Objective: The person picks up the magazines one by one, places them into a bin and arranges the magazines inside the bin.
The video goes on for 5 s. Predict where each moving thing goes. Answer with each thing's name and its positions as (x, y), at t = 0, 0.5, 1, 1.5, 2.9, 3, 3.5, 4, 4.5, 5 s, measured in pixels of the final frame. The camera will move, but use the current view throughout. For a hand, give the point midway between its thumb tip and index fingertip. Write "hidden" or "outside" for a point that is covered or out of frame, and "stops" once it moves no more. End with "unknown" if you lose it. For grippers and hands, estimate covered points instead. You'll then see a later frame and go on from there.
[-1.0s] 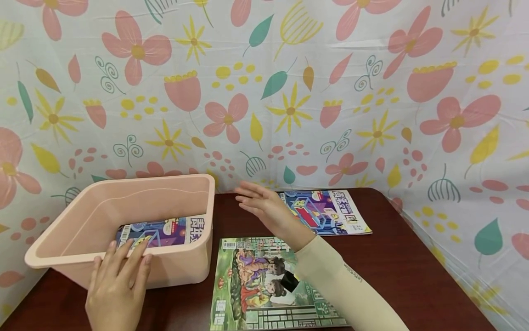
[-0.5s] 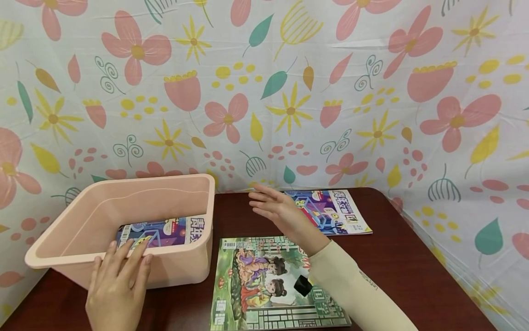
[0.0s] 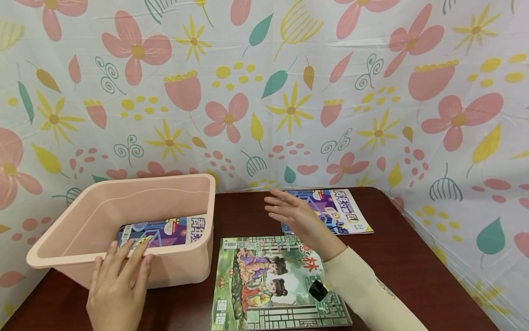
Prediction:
right hand: (281, 198) (293, 203) (310, 206) (324, 212) (336, 240) (336, 241) (339, 246) (338, 245) (333, 245) (332, 244)

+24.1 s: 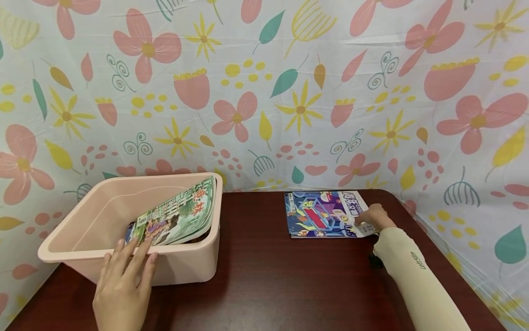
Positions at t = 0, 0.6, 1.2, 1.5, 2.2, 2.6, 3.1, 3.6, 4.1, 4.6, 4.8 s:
blue and purple magazine: (331, 213) (330, 214) (328, 214) (327, 215) (328, 217) (323, 218) (323, 216) (323, 212) (318, 206) (310, 200) (306, 198)
right hand: (375, 217) (376, 215) (376, 215) (375, 216) (373, 218) (369, 218) (372, 219) (372, 219) (369, 215) (362, 210) (358, 208)

